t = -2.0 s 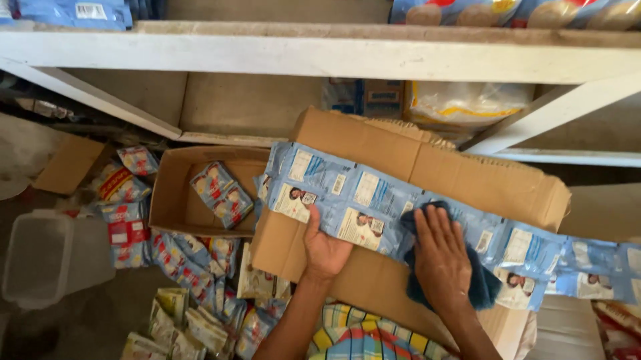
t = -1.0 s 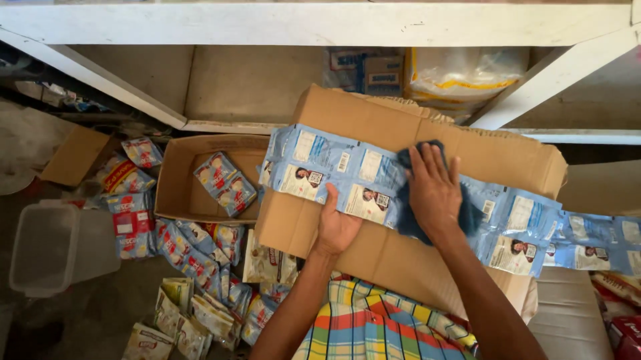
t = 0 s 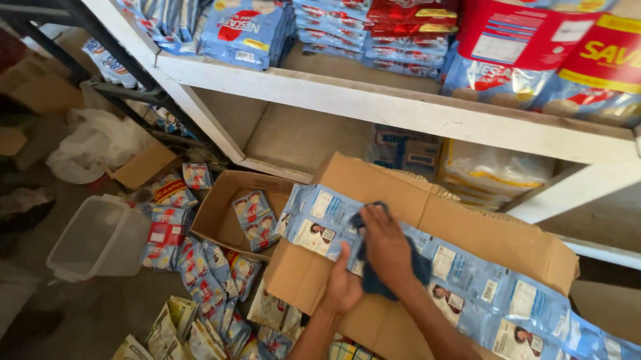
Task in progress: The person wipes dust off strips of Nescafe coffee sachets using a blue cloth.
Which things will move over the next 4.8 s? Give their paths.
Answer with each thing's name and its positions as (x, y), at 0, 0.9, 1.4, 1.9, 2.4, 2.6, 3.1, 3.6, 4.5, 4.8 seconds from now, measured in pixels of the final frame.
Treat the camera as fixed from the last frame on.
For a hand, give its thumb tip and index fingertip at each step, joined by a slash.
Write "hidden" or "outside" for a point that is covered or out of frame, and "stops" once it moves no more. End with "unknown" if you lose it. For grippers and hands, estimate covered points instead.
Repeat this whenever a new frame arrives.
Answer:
dark blue cloth: (393, 255) (432, 275) (402, 294) (390, 247) (467, 297) (463, 305) (391, 285) (439, 326) (441, 275) (445, 310)
long strip of light blue Nescafe sachets: (431, 268) (421, 263) (437, 270) (426, 274) (425, 268) (421, 265) (420, 275) (421, 269) (424, 270) (419, 265)
left hand: (341, 242)/(363, 231) (358, 281)/(365, 268) (335, 243)/(343, 230) (336, 239)/(349, 230) (333, 229)/(352, 221) (338, 231)/(354, 223) (339, 238)/(352, 230) (336, 233)/(351, 225) (346, 251)/(363, 245) (333, 238)/(358, 237)
right hand: (363, 233)/(363, 212) (406, 254)/(412, 230) (366, 278)/(367, 254) (363, 228)/(367, 204) (436, 277)/(447, 250) (437, 285)/(449, 259) (369, 270)/(373, 248) (407, 325)/(398, 294) (416, 250)/(425, 227) (417, 293)/(416, 267)

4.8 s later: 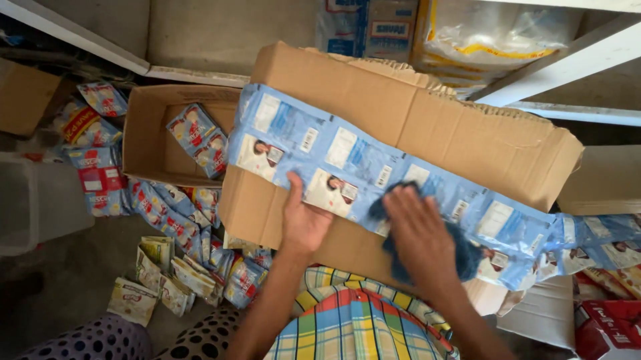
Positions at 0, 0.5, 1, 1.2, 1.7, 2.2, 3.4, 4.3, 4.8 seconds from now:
dark blue cloth: (429, 238) (390, 210) (466, 223) (458, 246) (416, 244) (450, 225) (424, 193) (464, 212) (436, 239)
long strip of light blue Nescafe sachets: (396, 185) (406, 187) (409, 188) (406, 186) (409, 188) (400, 187) (405, 184) (390, 179) (379, 177)
left hand: (289, 176)/(320, 166) (318, 185)/(317, 172) (311, 182)/(320, 164) (339, 191)/(343, 173) (337, 189)/(357, 177) (334, 190)/(356, 174) (339, 186)/(346, 169) (334, 189)/(344, 171) (316, 187)/(334, 171)
right hand: (396, 223)/(392, 194) (352, 187)/(354, 162) (436, 192)/(444, 167) (431, 216)/(440, 194) (377, 222)/(379, 201) (421, 192)/(421, 173) (379, 172)/(379, 146) (438, 184)/(448, 153) (405, 231)/(392, 197)

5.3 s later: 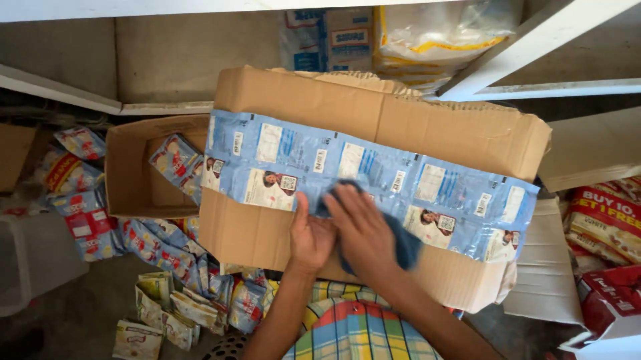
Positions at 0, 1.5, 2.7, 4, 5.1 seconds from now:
dark blue cloth: (371, 230) (409, 246) (436, 244) (455, 220) (474, 260)
left hand: (296, 197)/(316, 179) (321, 198)/(325, 180) (297, 190)/(310, 175) (309, 192)/(325, 176) (305, 193)/(315, 179)
right hand: (346, 223)/(333, 197) (380, 232)/(371, 200) (407, 225)/(393, 202) (427, 199)/(421, 168) (447, 243)/(448, 217)

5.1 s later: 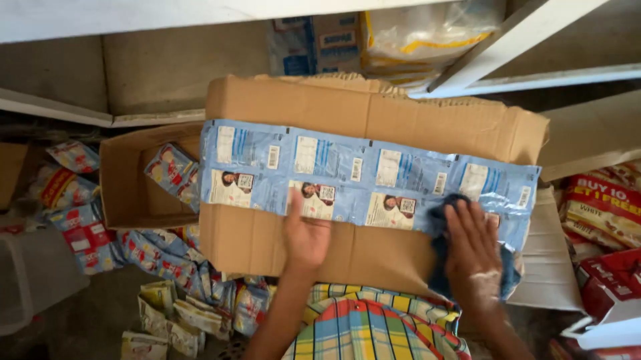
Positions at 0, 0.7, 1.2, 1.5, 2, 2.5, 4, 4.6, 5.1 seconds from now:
dark blue cloth: (471, 250) (459, 206) (416, 232) (464, 249) (430, 210) (431, 219) (446, 238) (473, 190) (455, 223)
long strip of light blue Nescafe sachets: (369, 185) (371, 189) (369, 187) (364, 187) (365, 186) (357, 183) (347, 182) stops
left hand: (298, 194)/(308, 180) (344, 206)/(362, 192) (342, 205)/(366, 195) (322, 204)/(338, 188) (336, 208)/(331, 191) (340, 205)/(332, 194) (326, 206)/(311, 193) (370, 210)/(362, 194) (371, 210)/(362, 196)
right hand: (443, 235)/(443, 209) (420, 192)/(416, 150) (376, 226)/(368, 193) (432, 242)/(416, 210) (406, 191)/(394, 158) (406, 210)/(386, 179) (427, 226)/(408, 195) (466, 158)/(460, 126) (432, 204)/(425, 176)

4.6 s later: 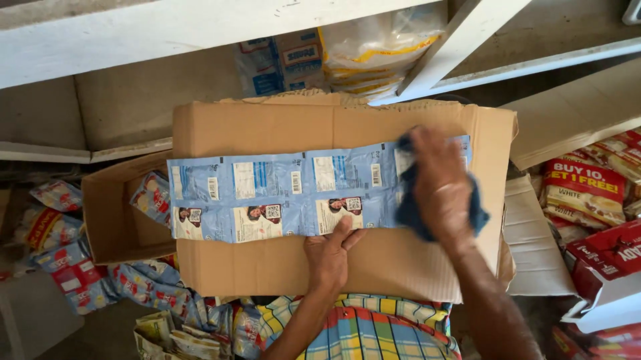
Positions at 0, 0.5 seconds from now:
dark blue cloth: (439, 192) (425, 226)
right hand: (429, 163)/(419, 133) (403, 209)/(392, 183)

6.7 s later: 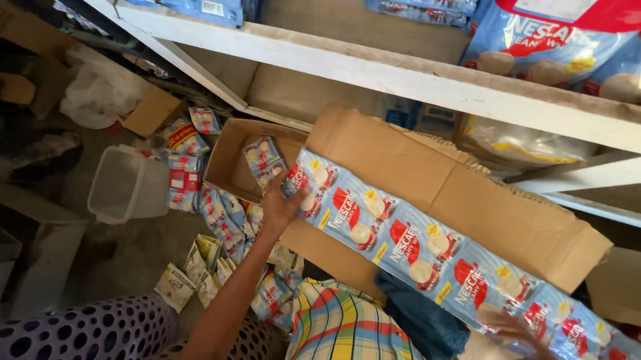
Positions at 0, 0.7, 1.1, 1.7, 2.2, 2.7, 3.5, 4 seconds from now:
dark blue cloth: (423, 316) (413, 283) (379, 230) (351, 189) (345, 186) (337, 184) (371, 214) (389, 245)
long strip of light blue Nescafe sachets: (433, 258) (409, 231) (406, 230) (392, 233) (389, 232) (397, 229) (398, 231) (401, 235)
left hand: (307, 189)/(288, 172) (298, 187)/(299, 178) (292, 192)/(288, 188) (285, 188)/(298, 169) (262, 192)/(294, 167) (277, 190)/(299, 170) (269, 187)/(294, 165) (291, 194)/(307, 179)
right hand: (453, 353)/(449, 325) (430, 282)/(422, 257) (336, 238)/(331, 204) (309, 192)/(291, 173) (301, 186)/(284, 167) (290, 184)/(277, 162) (330, 214)/(313, 192) (353, 251)/(329, 236)

